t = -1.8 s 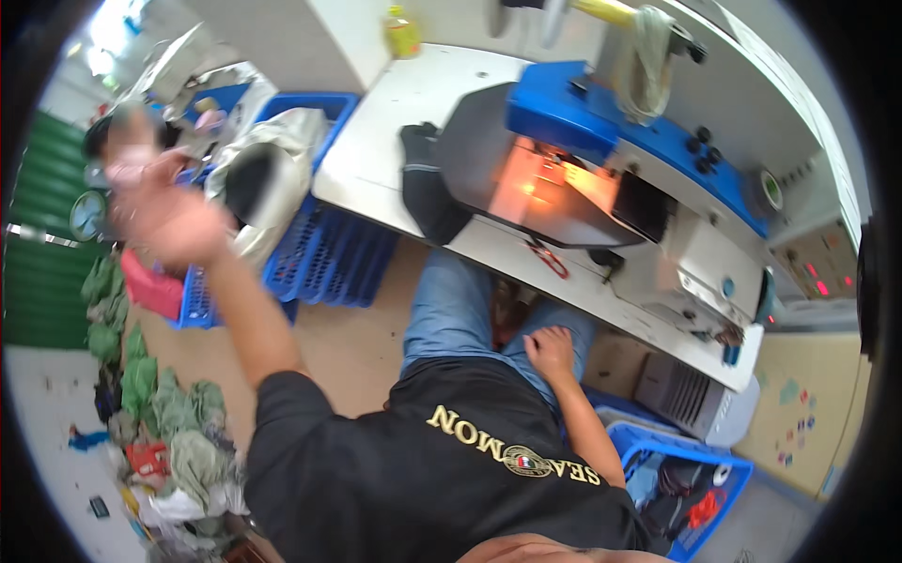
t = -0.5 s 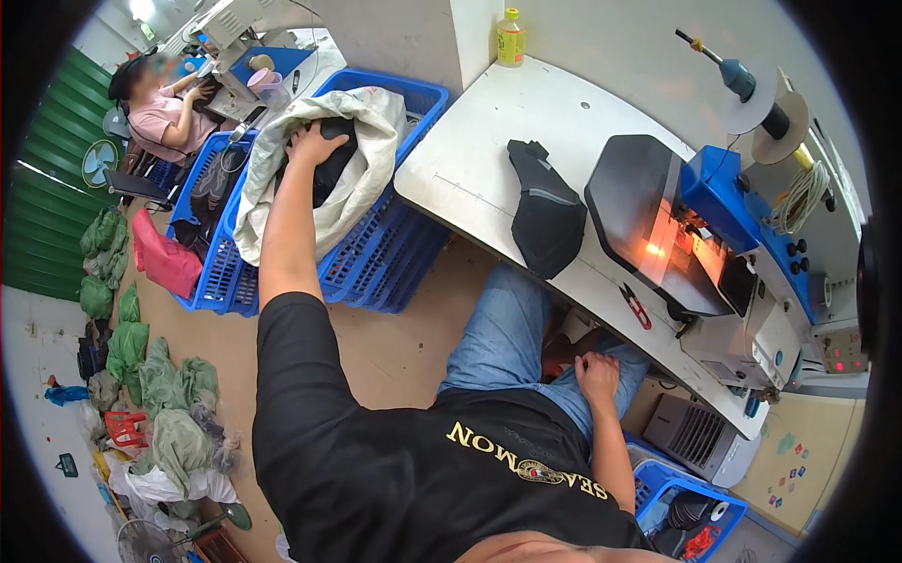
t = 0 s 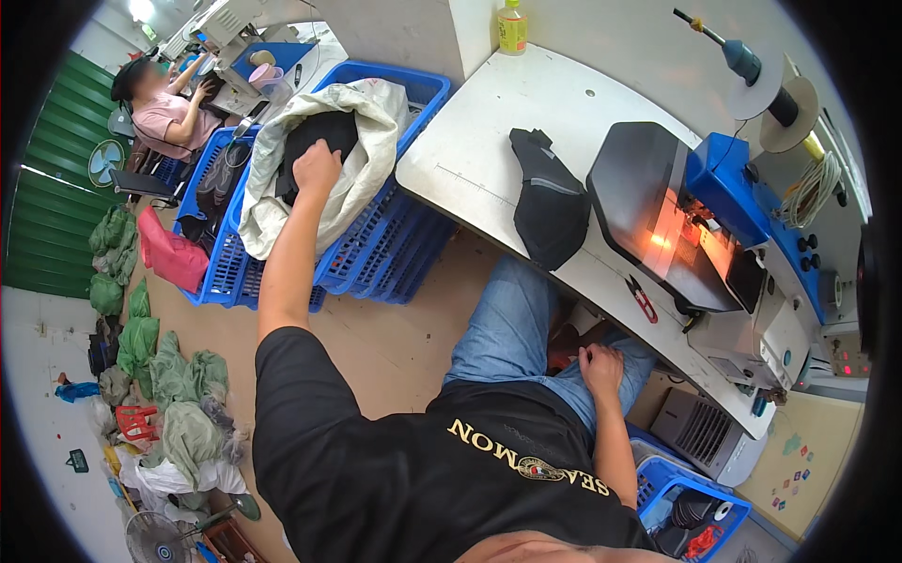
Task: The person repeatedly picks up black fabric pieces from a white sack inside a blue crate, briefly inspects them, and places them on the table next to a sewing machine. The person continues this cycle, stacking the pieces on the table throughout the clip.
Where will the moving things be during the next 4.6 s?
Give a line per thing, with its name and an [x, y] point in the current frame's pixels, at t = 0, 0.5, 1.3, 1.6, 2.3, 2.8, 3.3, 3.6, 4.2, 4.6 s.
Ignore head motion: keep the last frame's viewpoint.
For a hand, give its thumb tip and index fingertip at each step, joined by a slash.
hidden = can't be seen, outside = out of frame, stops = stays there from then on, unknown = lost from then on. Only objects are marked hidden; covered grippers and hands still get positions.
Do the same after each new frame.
thin stack of black fabric pieces: hidden hidden hidden hidden hidden hidden [332, 144] [326, 152] [317, 144] [302, 105]
left hand: [338, 154]/[324, 153] [342, 145]/[293, 134] [358, 150]/[331, 113] [355, 152]/[348, 134] [347, 163]/[317, 139] [327, 143]/[301, 123] [332, 160]/[311, 145] [354, 146]/[331, 131] [341, 136]/[324, 120] [282, 99]/[275, 93]

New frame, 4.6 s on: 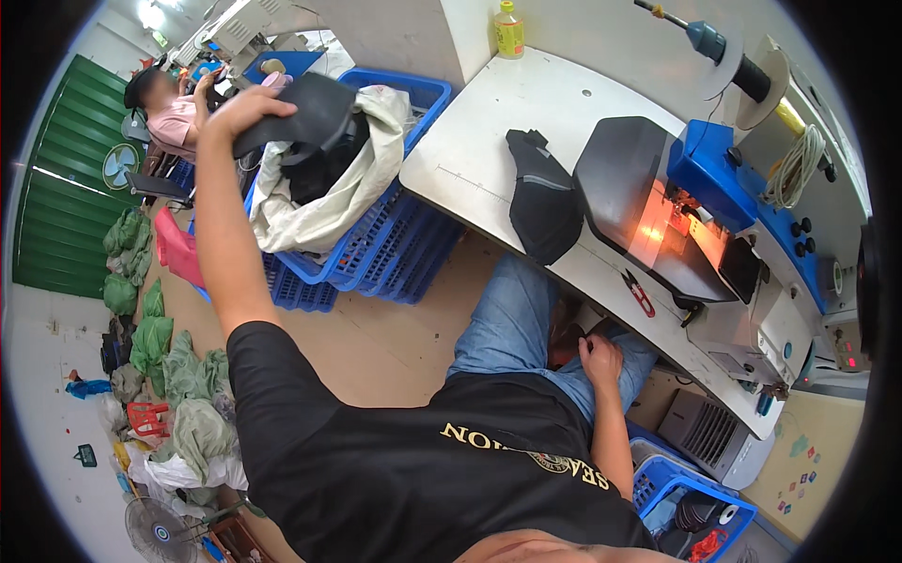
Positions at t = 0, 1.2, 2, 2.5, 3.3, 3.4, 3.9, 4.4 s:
thin stack of black fabric pieces: [306, 113] [519, 162] [459, 132] [471, 129] [468, 130] [473, 131] [509, 98] [509, 95]
left hand: [287, 107]/[280, 101] [502, 158]/[506, 147] [437, 135]/[423, 126] [479, 128]/[447, 108] [464, 133]/[445, 122] [472, 132]/[447, 118] [515, 109]/[504, 84] [536, 209]/[528, 179]
right hand: [583, 340]/[591, 343] [580, 342]/[587, 346] [579, 340]/[585, 345] [581, 343]/[588, 348] [581, 341]/[588, 346] [581, 341]/[588, 346] [579, 343]/[585, 348] [578, 298]/[581, 294]

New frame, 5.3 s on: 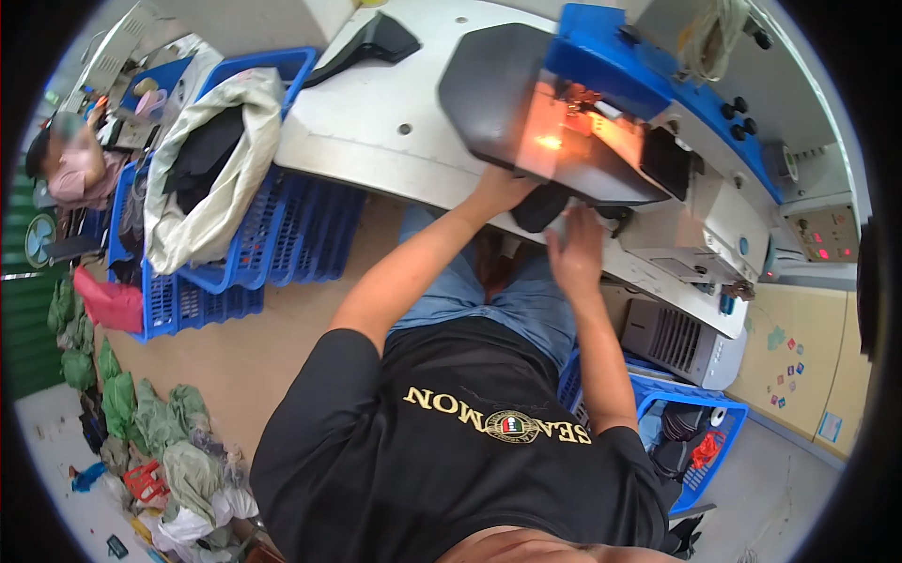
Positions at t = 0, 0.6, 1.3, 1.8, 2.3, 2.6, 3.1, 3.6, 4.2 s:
thin stack of black fabric pieces: [375, 42] [372, 43] [406, 106] stops
thick stack of black fabric pieces: hidden hidden hidden [220, 142] [204, 134] [182, 130] [156, 96] [385, 180] [372, 206]
left hand: [541, 179]/[539, 149] [359, 77]/[340, 55] [437, 128]/[433, 99] [212, 159]/[186, 169] [180, 123]/[179, 131] [140, 133]/[139, 142] [81, 209]/[94, 180] [367, 271]/[355, 230] [255, 235]/[325, 195]
right hand: [550, 233]/[574, 210] [558, 243]/[570, 221] [557, 245]/[566, 226] [559, 244]/[566, 227] [557, 244]/[564, 228] [556, 244]/[563, 228] [497, 270]/[504, 250] [463, 164]/[401, 157] [444, 223]/[390, 207]

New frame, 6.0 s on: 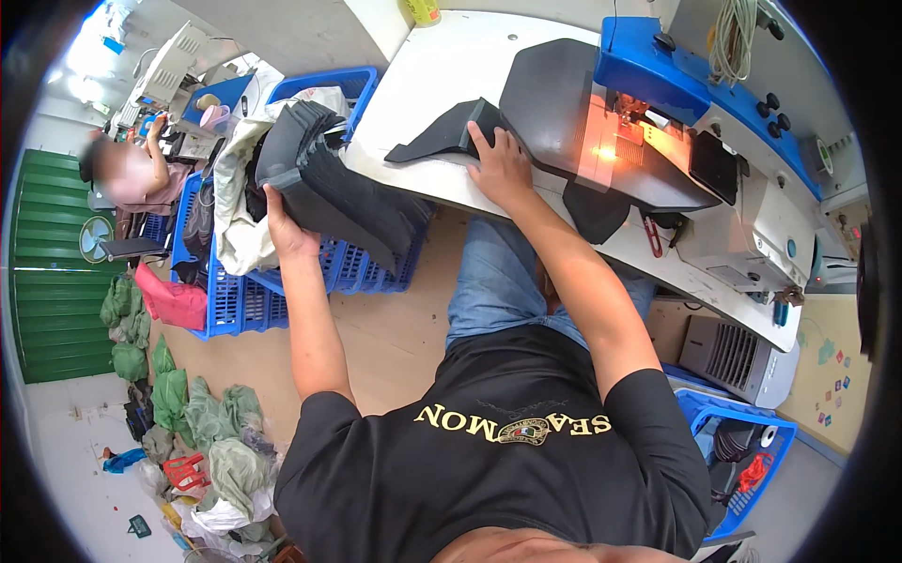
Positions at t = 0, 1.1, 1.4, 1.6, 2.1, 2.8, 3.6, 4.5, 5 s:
thick stack of black fabric pieces: [331, 183] [398, 198] [424, 148] [440, 132] [453, 136] [461, 142] [470, 140] stops
left hand: [263, 186]/[287, 165] [385, 172]/[442, 144] [437, 122]/[462, 110] [457, 101]/[473, 90] [413, 134]/[408, 128] [454, 144]/[436, 135] [414, 140]/[395, 137] [280, 185]/[276, 181] [293, 172]/[292, 171]
right hand: [468, 168]/[470, 124] [476, 174]/[450, 140] [473, 166]/[477, 133] [481, 141]/[494, 124] [495, 120]/[514, 104] [469, 123]/[487, 117] [525, 272]/[529, 248] [552, 311]/[556, 300] [552, 307]/[557, 297]

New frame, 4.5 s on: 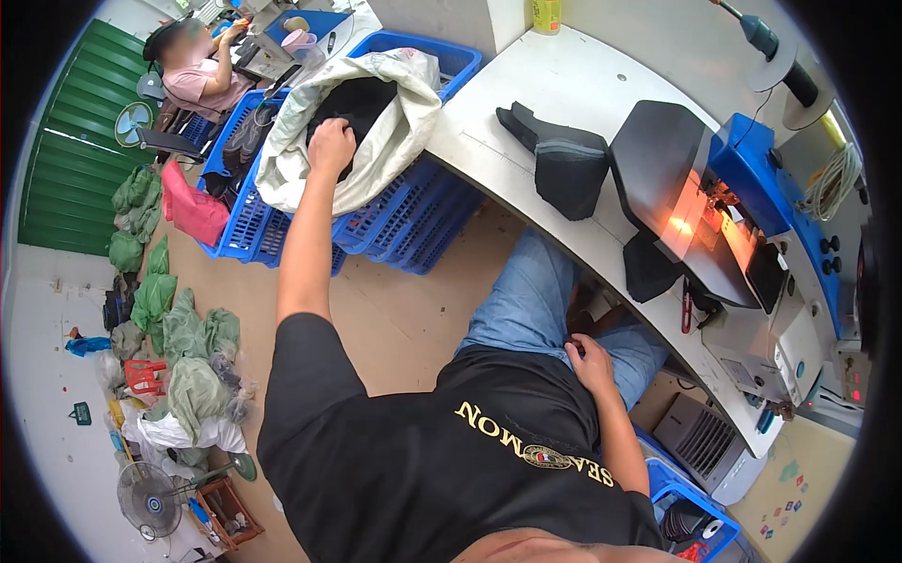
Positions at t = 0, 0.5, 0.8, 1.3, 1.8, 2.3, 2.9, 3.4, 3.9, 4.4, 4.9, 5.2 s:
thick stack of black fabric pieces: hidden hidden hidden hidden hidden hidden [342, 108] [300, 95] [304, 191] [517, 234] [490, 170] outside
left hand: [350, 129]/[346, 124] [364, 121]/[362, 120] [363, 127]/[357, 123] [361, 125]/[356, 127] [387, 132]/[367, 130] [387, 129]/[353, 136] [356, 110]/[342, 115] [274, 116]/[249, 111] [243, 195]/[253, 147] [428, 223]/[453, 202] [391, 134]/[409, 111] [464, 3]/[481, 3]
right hand: [569, 347]/[576, 337] [570, 343]/[577, 335] [570, 344]/[578, 336] [568, 340]/[575, 334] [570, 339]/[577, 333] [570, 337]/[577, 331] [569, 334]/[575, 328] [568, 331]/[574, 326] [524, 292]/[529, 243] [573, 232]/[574, 201] [572, 214]/[568, 157] [517, 305]/[520, 243]

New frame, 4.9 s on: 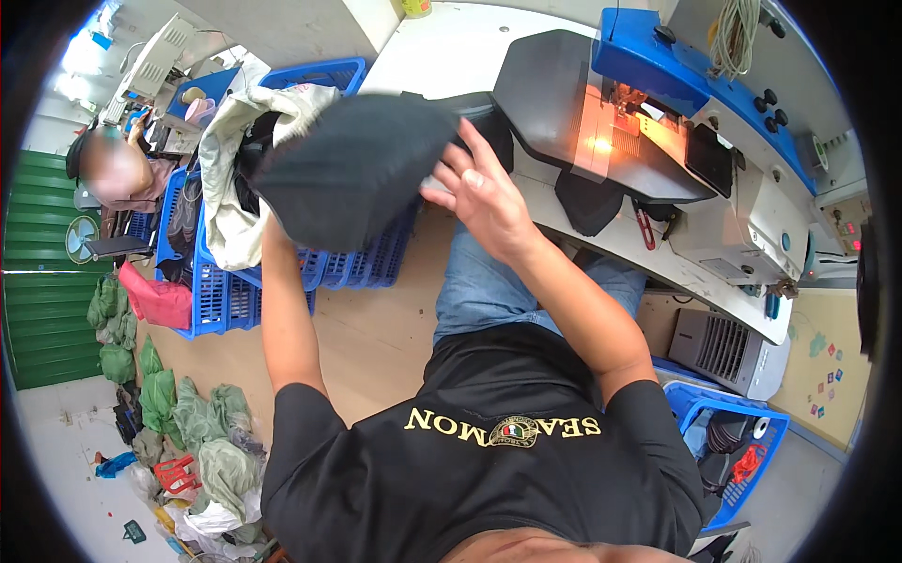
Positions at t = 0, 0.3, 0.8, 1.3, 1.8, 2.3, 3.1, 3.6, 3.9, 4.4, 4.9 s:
thick stack of black fabric pieces: [482, 120] [482, 120] [482, 120] [482, 120] [482, 120] [468, 128] [426, 52] [431, 32] [435, 30] stops
thick stack of black fabric pieces: [355, 169] outside outside [437, 37] [460, 17] outside stops
white woven sack: [247, 169] [247, 169] [247, 169] [247, 169] [247, 169] [247, 169] [247, 169] [247, 169] [247, 169] [247, 169] [270, 180]
left hand: [295, 168]/[306, 140] [317, 23]/[335, 15] outside [408, 45]/[395, 25] [456, 14]/[445, 1] [470, 77]/[458, 57] [439, 39]/[409, 35] [459, 26]/[427, 19] [459, 19]/[429, 14] [373, 108]/[353, 94] [312, 213]/[294, 224]
right hand: [467, 176]/[456, 124] [456, 283]/[438, 223] [569, 309]/[571, 296] [569, 305]/[573, 295] [569, 302]/[573, 295] [567, 298]/[571, 292] [563, 299]/[568, 292] [562, 299]/[567, 291] [564, 297]/[569, 290] [563, 291]/[568, 285] [554, 287]/[559, 280]

